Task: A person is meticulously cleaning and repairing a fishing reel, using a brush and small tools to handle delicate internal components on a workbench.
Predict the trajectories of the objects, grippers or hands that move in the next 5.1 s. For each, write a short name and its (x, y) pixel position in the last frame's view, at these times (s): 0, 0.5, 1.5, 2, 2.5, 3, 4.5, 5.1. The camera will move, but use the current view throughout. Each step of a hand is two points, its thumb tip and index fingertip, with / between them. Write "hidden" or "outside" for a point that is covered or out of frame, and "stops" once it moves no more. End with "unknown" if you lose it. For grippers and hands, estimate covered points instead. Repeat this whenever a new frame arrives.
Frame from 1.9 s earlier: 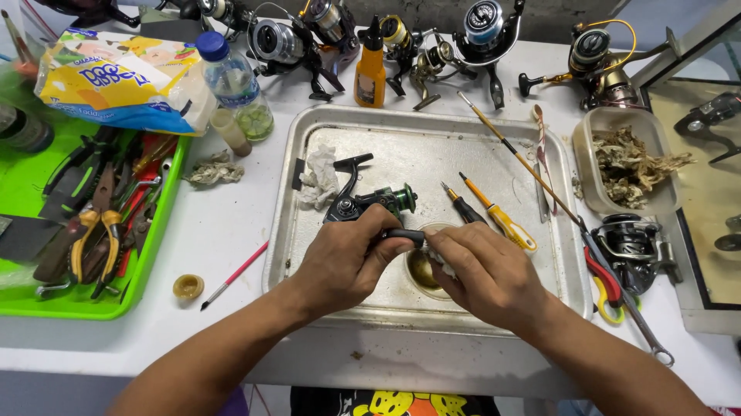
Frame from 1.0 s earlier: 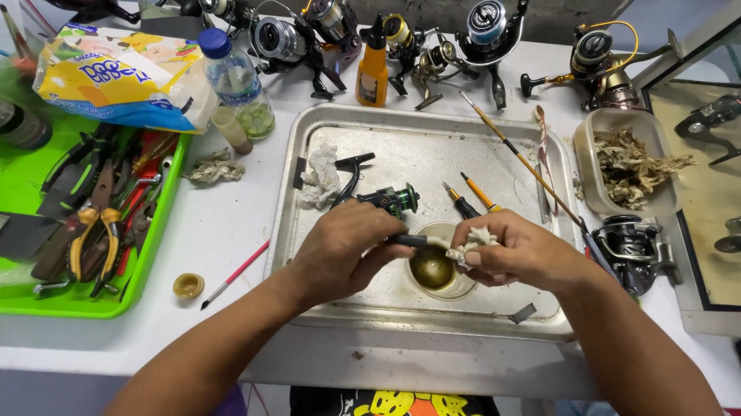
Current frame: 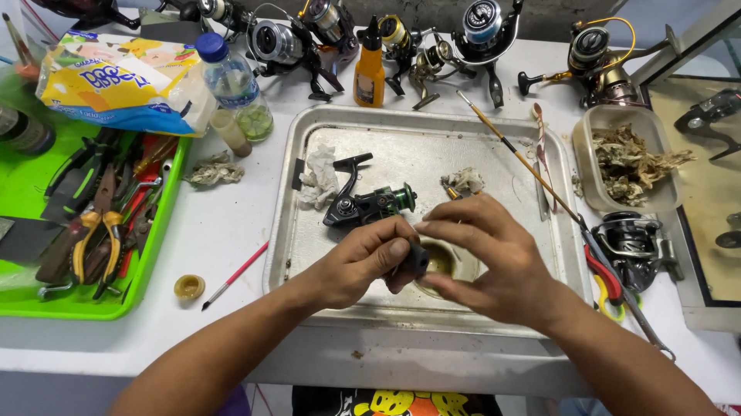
metal reel crank handle with black knob: (410, 259) (420, 217) (412, 204) (410, 199) (418, 206) (410, 199) (418, 211) (415, 206)
left hand: (406, 242)/(420, 262) (415, 247)/(429, 259) (400, 224)/(414, 245) (395, 220)/(409, 240) (400, 225)/(412, 249) (393, 220)/(405, 241) (403, 232)/(403, 256) (397, 222)/(402, 245)
right hand: (417, 275)/(421, 229) (439, 240)/(447, 173) (498, 243)/(453, 172) (500, 236)/(448, 178) (533, 228)/(455, 171) (535, 217)/(454, 173) (516, 228)/(450, 186) (528, 216)/(467, 163)

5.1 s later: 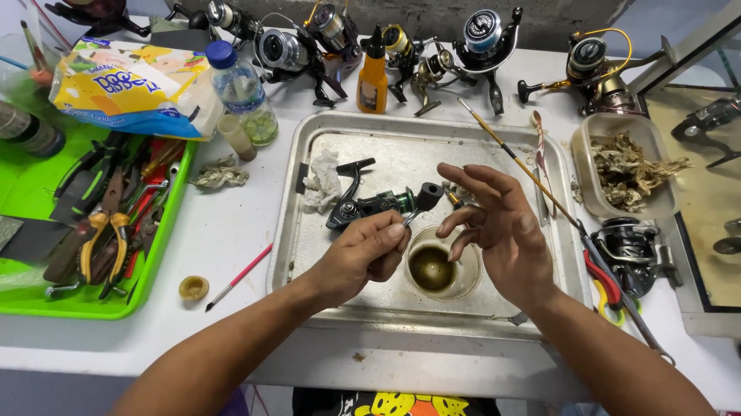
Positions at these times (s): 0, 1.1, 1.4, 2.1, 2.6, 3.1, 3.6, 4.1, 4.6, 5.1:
metal reel crank handle with black knob: (417, 210) (419, 210) (420, 214) (419, 210) (408, 199) (407, 201) (418, 210) (387, 188) (371, 198) (381, 213)
left hand: (399, 225)/(404, 248) (400, 226)/(408, 248) (400, 230)/(408, 253) (400, 224)/(404, 248) (392, 214)/(396, 238) (391, 212)/(396, 238) (401, 223)/(405, 247) (373, 196)/(381, 218) (373, 214)/(379, 209) (399, 240)/(423, 231)
right hand: (528, 220)/(469, 168) (530, 228)/(458, 193) (561, 194)/(486, 190) (529, 226)/(459, 195) (536, 216)/(463, 214) (560, 197)/(497, 204) (527, 221)/(457, 195) (567, 200)/(501, 201) (420, 267)/(420, 258) (424, 270)/(426, 264)

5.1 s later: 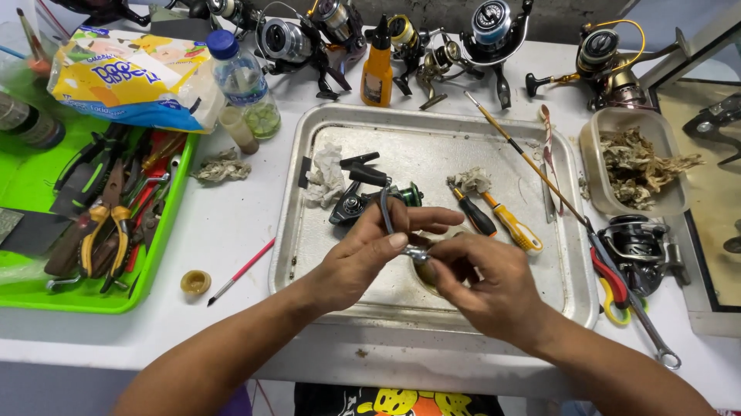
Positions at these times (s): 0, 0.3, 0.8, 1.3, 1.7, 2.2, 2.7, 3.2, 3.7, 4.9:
metal reel crank handle with black knob: (386, 210) (391, 214) (401, 233) (405, 241) (395, 292) (409, 302) (403, 277) (404, 258) (436, 257) (438, 259)
left hand: (404, 239)/(429, 229) (404, 229)/(421, 221) (416, 246)/(427, 247) (417, 254)/(431, 263) (417, 289)/(424, 279) (416, 287)/(435, 282) (419, 275)/(428, 263) (402, 254)/(421, 256) (416, 274)/(428, 258) (425, 272)/(433, 295)
right hand: (428, 268)/(431, 262) (458, 237)/(455, 234) (445, 277)/(434, 254) (440, 282)/(445, 273) (445, 286)/(455, 280) (444, 281)/(448, 275) (444, 281)/(446, 276) (458, 288)/(454, 288) (469, 254)/(466, 249) (464, 248)/(452, 228)

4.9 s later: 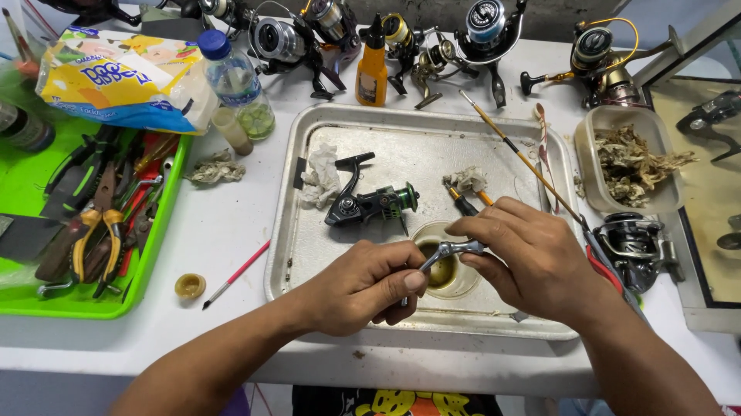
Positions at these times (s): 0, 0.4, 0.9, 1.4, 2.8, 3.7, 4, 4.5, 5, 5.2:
metal reel crank handle with black knob: (433, 259) (427, 246) (421, 249) (423, 257) (425, 240) (427, 193) (450, 132) (479, 58) (483, 66) (485, 69)
left hand: (420, 273)/(429, 295) (418, 262)/(430, 276) (400, 259)/(412, 238) (398, 252)/(417, 242) (405, 250)/(424, 248) (401, 206)/(411, 177) (529, 114)/(536, 79) (551, 128)/(543, 66) (559, 129)/(538, 54) (558, 134)/(537, 52)
right hand: (458, 248)/(446, 228) (436, 258)/(451, 246) (470, 238)/(462, 260) (473, 242)/(464, 273) (449, 226)/(450, 225) (467, 190)/(467, 192) (489, 56)/(507, 71) (514, 24)/(541, 42) (519, 31)/(547, 49) (517, 40)/(543, 56)

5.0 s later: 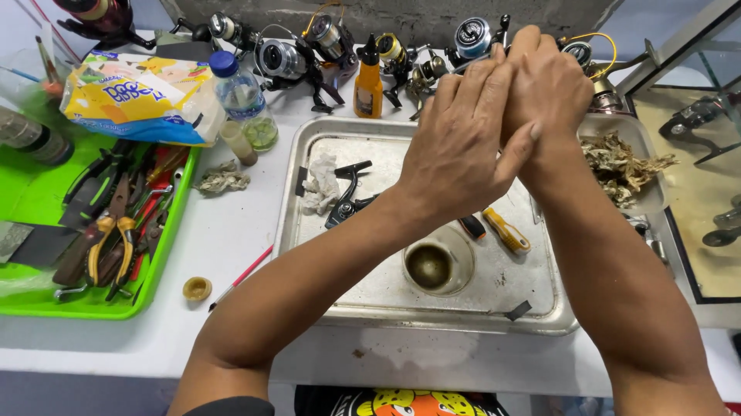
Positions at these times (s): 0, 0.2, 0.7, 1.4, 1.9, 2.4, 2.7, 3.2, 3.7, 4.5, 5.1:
metal reel crank handle with black knob: (468, 76) (469, 79) (473, 89) (415, 199) (359, 186) (356, 190) (360, 189) (388, 231) (392, 224) (394, 234) (395, 235)
clear plastic cup of dark solvent: (438, 261) (438, 261) (438, 261) (438, 261) (440, 255) (447, 243) (433, 245) (416, 265) stops
black and green spinning reel body: (350, 205) (350, 205) (350, 205) (350, 205) (370, 200) (373, 183) stops
black-handled screwdriver with orange tip: (471, 225) (471, 225) (471, 225) (471, 225) (471, 225) (471, 225) (471, 225) (471, 225) (459, 186) (419, 208) (419, 213)
crumpled white tissue: (320, 185) (320, 185) (320, 185) (320, 185) (320, 185) (317, 170) (317, 162) stops
left hand: (534, 129)/(512, 63) (534, 134)/(512, 61) (541, 182)/(516, 136) (403, 220)/(399, 223) (362, 213)/(350, 217) (367, 208)/(355, 215) (373, 215)/(357, 222) (395, 239)/(391, 229) (391, 232)/(388, 225) (400, 242)/(396, 233) (400, 241)/(395, 227)
right hand: (500, 45)/(527, 60) (499, 52)/(524, 66) (500, 72)/(522, 91) (462, 241)/(450, 219) (455, 237)/(456, 234) (462, 220)/(461, 216) (450, 225)/(445, 215) (437, 230)/(431, 221) (464, 226)/(476, 215) (428, 229)/(418, 221) (439, 225)/(425, 212)

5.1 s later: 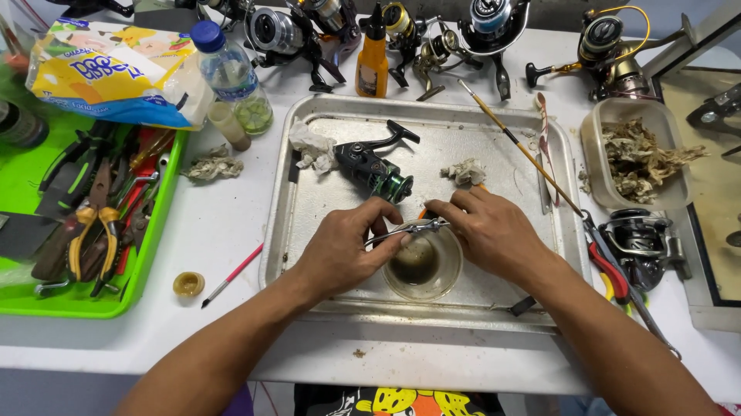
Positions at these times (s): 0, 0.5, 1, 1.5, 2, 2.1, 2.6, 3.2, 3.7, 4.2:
metal reel crank handle with black knob: (399, 232) (405, 243) (398, 294) (400, 284) (395, 286) (393, 287) (405, 237) (423, 231) (421, 242) (407, 225)
clear plastic cup of dark solvent: (423, 261) (418, 261) (429, 263) (430, 249) stops
black-handled screwdriver with orange tip: (428, 214) (428, 214) (426, 217) (417, 227) (424, 221) stops
red and white toothbrush: (544, 143) (544, 143) (544, 143) (544, 143) (544, 143) (544, 143) (544, 143) (545, 128) (580, 95) (508, 224)
left hand: (405, 239)/(399, 223) (401, 235)/(397, 219) (408, 244)/(410, 233) (410, 236)/(406, 225) (408, 233)/(398, 216) (404, 227)/(396, 214) (378, 238)/(392, 203) (392, 243)/(394, 239) (401, 243)/(405, 239) (384, 235)/(394, 222)
right hand: (446, 219)/(431, 205) (447, 225)/(430, 203) (442, 222)/(430, 204) (448, 217)/(433, 202) (451, 216)/(437, 202) (452, 215)/(438, 201) (476, 199)/(484, 194) (536, 145)/(563, 150) (563, 119)/(575, 114) (534, 259)/(531, 241)

